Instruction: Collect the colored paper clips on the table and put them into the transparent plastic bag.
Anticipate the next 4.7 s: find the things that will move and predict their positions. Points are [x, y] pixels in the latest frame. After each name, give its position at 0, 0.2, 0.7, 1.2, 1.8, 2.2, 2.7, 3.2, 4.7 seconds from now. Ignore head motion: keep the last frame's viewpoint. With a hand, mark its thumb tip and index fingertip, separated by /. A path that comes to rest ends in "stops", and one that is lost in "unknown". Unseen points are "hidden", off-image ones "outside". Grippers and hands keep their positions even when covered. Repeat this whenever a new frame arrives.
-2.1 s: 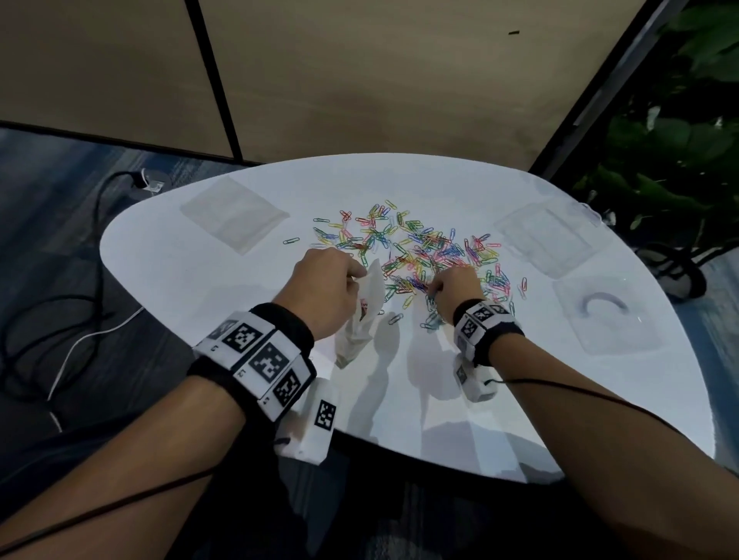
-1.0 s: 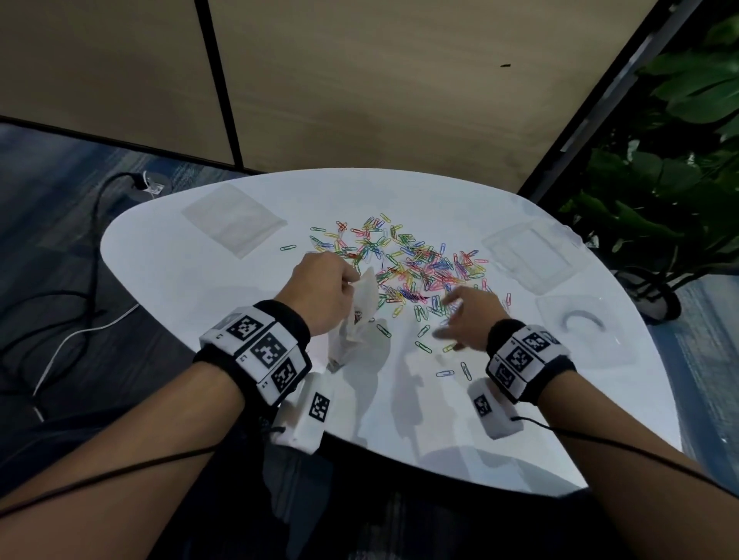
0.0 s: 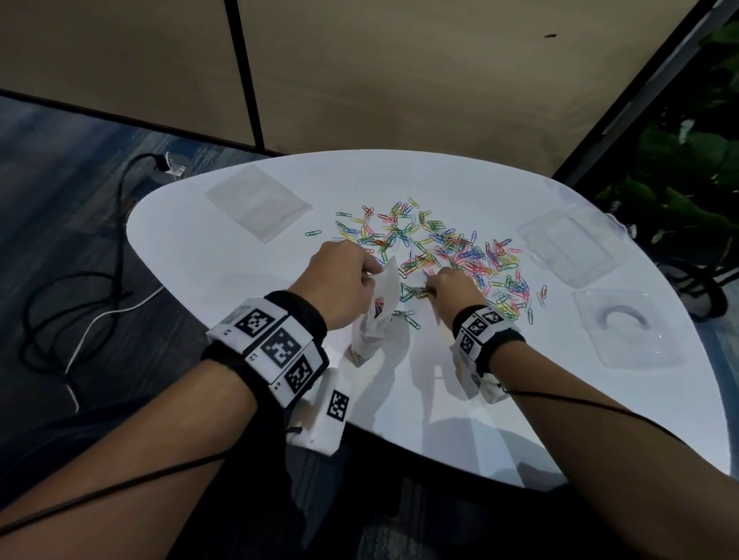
transparent plastic bag: [376, 312] [377, 312] [386, 325] [391, 311] [384, 312] [391, 311] [388, 308] [382, 308] [416, 333]
left hand: [368, 277]/[379, 267] [368, 276]/[380, 269] [388, 280]/[398, 271] [380, 274]/[394, 270] [373, 279]/[384, 295] [377, 277]/[385, 293] [374, 271]/[388, 270] [373, 272]/[385, 266] [417, 282]/[425, 274]
right hand: [437, 292]/[432, 292] [451, 284]/[448, 293] [408, 291]/[405, 294] [459, 277]/[436, 268] [468, 297]/[461, 297] [464, 260]/[459, 259] [426, 262]/[408, 259] [452, 321]/[447, 291] [447, 293]/[437, 285]

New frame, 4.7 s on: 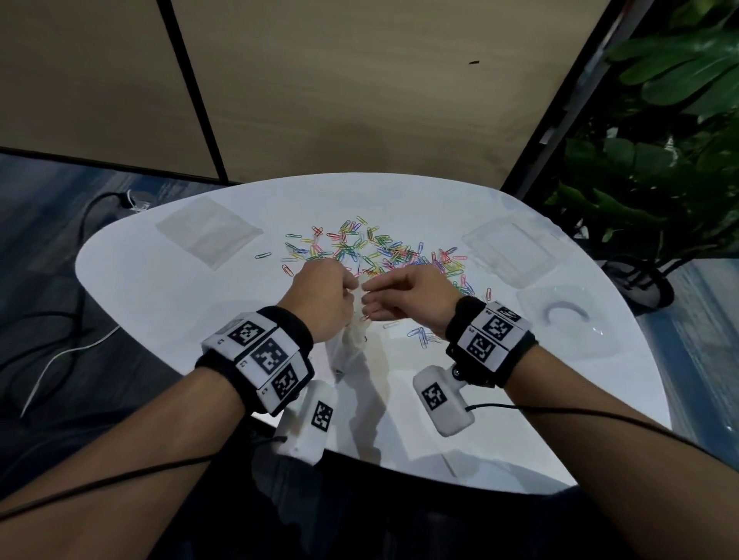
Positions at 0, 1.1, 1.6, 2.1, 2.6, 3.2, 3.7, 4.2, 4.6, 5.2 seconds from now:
transparent plastic bag: [349, 341] [349, 329] [354, 323] [350, 340] [345, 320] [343, 323] [336, 335] [339, 337] [336, 317] [340, 319]
left hand: [345, 291]/[356, 285] [341, 294]/[352, 284] [346, 293]/[355, 287] [352, 289]/[363, 281] [335, 288]/[346, 279] [335, 288]/[346, 277] [334, 289]/[348, 287] [334, 288]/[350, 299] [318, 285]/[333, 295] [330, 284]/[340, 275]
right hand: [377, 300]/[368, 294] [447, 323]/[442, 324] [441, 273]/[436, 274] [369, 309]/[353, 296] [434, 307]/[457, 280] [418, 278]/[421, 285] [351, 285]/[348, 288] [356, 291]/[343, 304] [425, 358]/[448, 338] [417, 287]/[418, 290]

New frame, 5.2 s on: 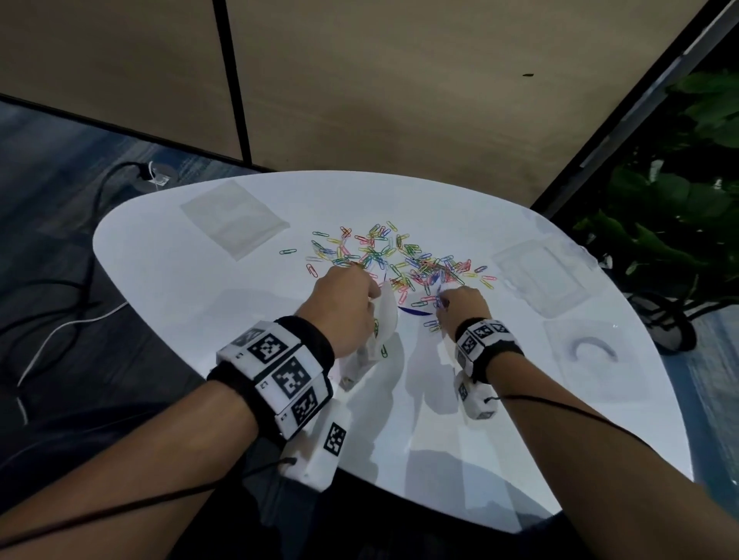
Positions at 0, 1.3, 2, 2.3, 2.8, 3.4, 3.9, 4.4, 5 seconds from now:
transparent plastic bag: [371, 335] [338, 311] [269, 317] [284, 317] [288, 336] [283, 321] [275, 315] [277, 318] [275, 338]
left hand: [366, 298]/[375, 288] [307, 276]/[322, 277] [260, 281]/[275, 272] [275, 283]/[291, 278] [291, 291]/[306, 283] [268, 282]/[286, 274] [254, 281]/[271, 273] [254, 283]/[274, 272] [268, 285]/[286, 277]
right hand: [444, 304]/[444, 306] [439, 327]/[469, 312] [394, 307]/[385, 307] [399, 304]/[399, 303] [321, 304]/[317, 304] [378, 316]/[386, 289] [356, 321]/[360, 280] [376, 301]/[376, 304] [293, 302]/[287, 299]

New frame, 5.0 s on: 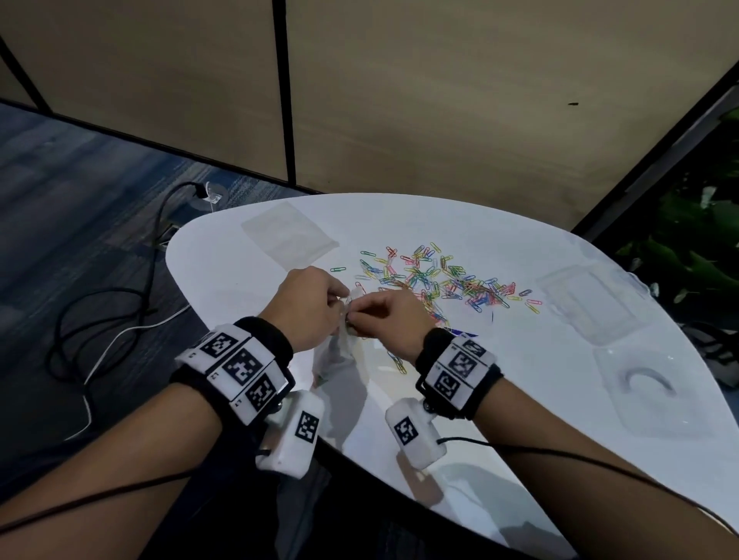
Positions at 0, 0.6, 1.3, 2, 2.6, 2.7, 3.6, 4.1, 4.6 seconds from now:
transparent plastic bag: [336, 352] [332, 325] [338, 331] [338, 351] [332, 331] [331, 330] [338, 331] [337, 346] [336, 353]
left hand: [333, 301]/[347, 294] [314, 291]/[328, 283] [326, 294]/[339, 288] [342, 305]/[356, 309] [317, 292]/[335, 287] [317, 292]/[333, 286] [326, 299]/[341, 292] [339, 298]/[352, 292] [338, 308]/[353, 323]
right hand: [353, 318]/[348, 315] [378, 345]/[357, 318] [411, 289]/[406, 283] [357, 317]/[347, 323] [395, 292]/[366, 291] [380, 312]/[367, 297] [433, 316]/[432, 313] [371, 311]/[364, 303] [362, 318]/[349, 326]

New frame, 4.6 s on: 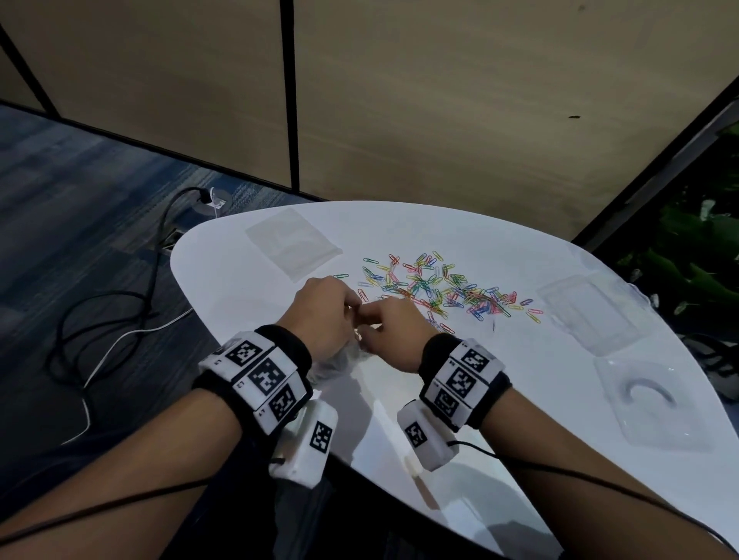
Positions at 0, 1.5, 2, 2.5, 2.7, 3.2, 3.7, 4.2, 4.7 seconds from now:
transparent plastic bag: [339, 360] [371, 341] [400, 363] [409, 344] [407, 342] [405, 344] [391, 361] [390, 368] [380, 346]
left hand: [342, 316]/[357, 330] [362, 311]/[374, 301] [405, 314]/[418, 313] [402, 311]/[411, 304] [398, 311]/[409, 304] [396, 311]/[407, 302] [391, 312]/[401, 314] [395, 319]/[410, 322] [368, 306]/[380, 299]
right hand: [365, 326]/[352, 333] [453, 314]/[451, 325] [419, 327]/[413, 324] [504, 310]/[527, 298] [482, 296]/[498, 284] [481, 311]/[483, 309] [415, 321]/[406, 322] [407, 335]/[385, 328] [455, 310]/[461, 301]

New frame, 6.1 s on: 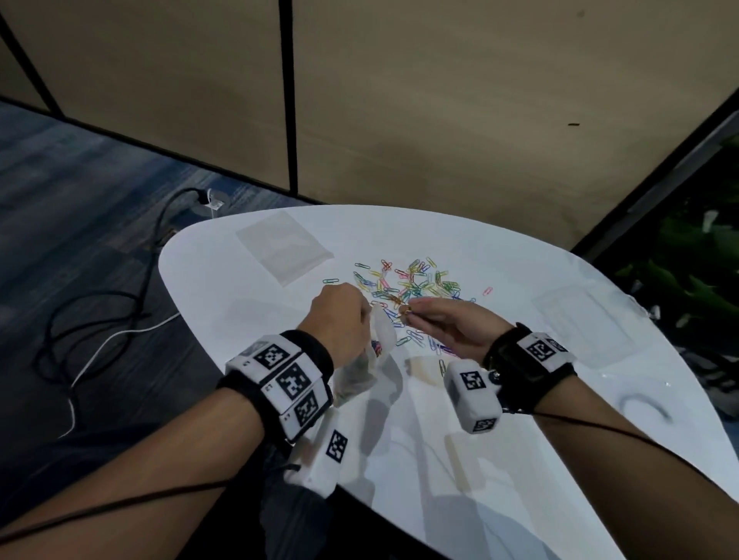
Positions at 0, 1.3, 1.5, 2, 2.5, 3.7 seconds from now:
transparent plastic bag: [367, 352] [344, 339] [346, 343] [339, 362] [346, 344] [349, 347]
left hand: [356, 315]/[354, 339] [339, 303]/[354, 302] [342, 307]/[358, 306] [345, 311]/[360, 316] [332, 314]/[349, 320] [345, 312]/[358, 310]
right hand: [416, 306]/[407, 307] [437, 301]/[432, 303] [442, 301]/[436, 302] [375, 327]/[371, 326] [456, 304]/[457, 306] [396, 303]/[389, 300]

